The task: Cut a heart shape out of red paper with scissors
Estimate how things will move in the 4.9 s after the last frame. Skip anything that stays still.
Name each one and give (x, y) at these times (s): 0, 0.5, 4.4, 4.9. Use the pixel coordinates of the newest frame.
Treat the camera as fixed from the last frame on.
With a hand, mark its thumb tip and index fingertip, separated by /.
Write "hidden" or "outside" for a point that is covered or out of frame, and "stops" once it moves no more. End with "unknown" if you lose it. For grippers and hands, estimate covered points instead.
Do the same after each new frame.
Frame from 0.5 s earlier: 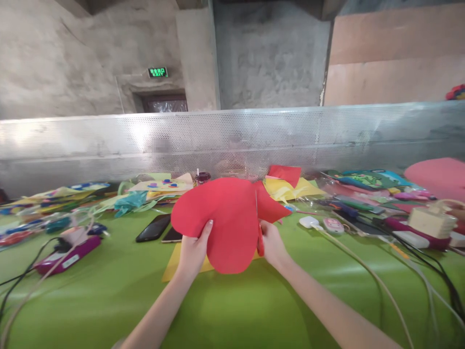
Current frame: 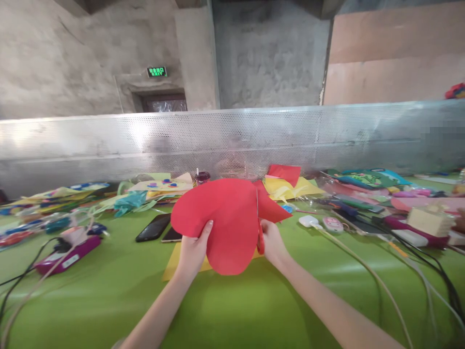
red paper heart: (222, 220) (222, 221) (222, 240) (222, 240)

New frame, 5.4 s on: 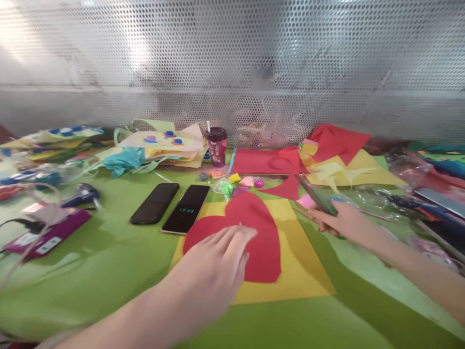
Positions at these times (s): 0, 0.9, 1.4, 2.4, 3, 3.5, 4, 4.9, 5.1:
red paper heart: (247, 236) (252, 227) (257, 208) (256, 242) (257, 243) (261, 255) (269, 291) (258, 292) (256, 288)
green utility knife: (318, 199) (353, 279) (436, 307) (306, 208) (306, 208) (306, 208) (288, 193) (294, 190) (310, 213)
left hand: (243, 267)/(242, 237) (260, 263)/(261, 232) (267, 236)/(268, 214) (258, 266)/(269, 244) (258, 263)/(269, 243) (259, 277)/(273, 254) (272, 345)/(296, 304) (271, 272)/(272, 234) (271, 271)/(272, 234)
right hand: (306, 213)/(309, 217) (359, 291)/(322, 251) (429, 337)/(387, 300) unknown

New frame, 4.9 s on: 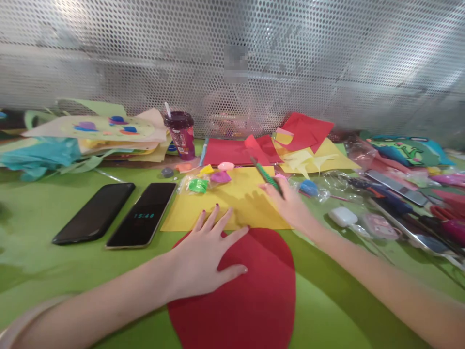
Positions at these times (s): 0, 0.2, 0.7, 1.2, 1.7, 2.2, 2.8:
red paper heart: (236, 289) (234, 285) (237, 279) (238, 287) (228, 290) stops
green utility knife: (269, 178) (285, 202) (336, 213) (281, 195) (269, 209) (262, 214) (257, 216)
left hand: (247, 269)/(248, 227) (247, 268)/(249, 227) (247, 264)/(247, 225) (251, 311)/(266, 283) (239, 298)/(259, 281) (241, 288)/(260, 273) (239, 289)/(258, 272)
right hand: (266, 185)/(262, 184) (287, 195)/(278, 198) (332, 210)/(319, 204) (282, 200)/(274, 183) (279, 207)/(267, 205) (277, 213)/(255, 215) (265, 209)/(260, 216)

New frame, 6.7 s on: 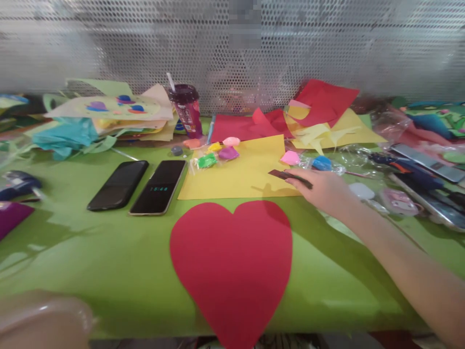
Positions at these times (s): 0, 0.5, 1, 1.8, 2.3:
red paper heart: (232, 264) (232, 264) (232, 264) (227, 251) (232, 251)
green utility knife: (294, 179) (295, 179) (295, 178) (292, 204) (268, 199)
right hand: (292, 179)/(287, 171) (292, 179)/(287, 170) (294, 179)/(287, 170) (317, 210)/(275, 201) (272, 196)/(252, 206)

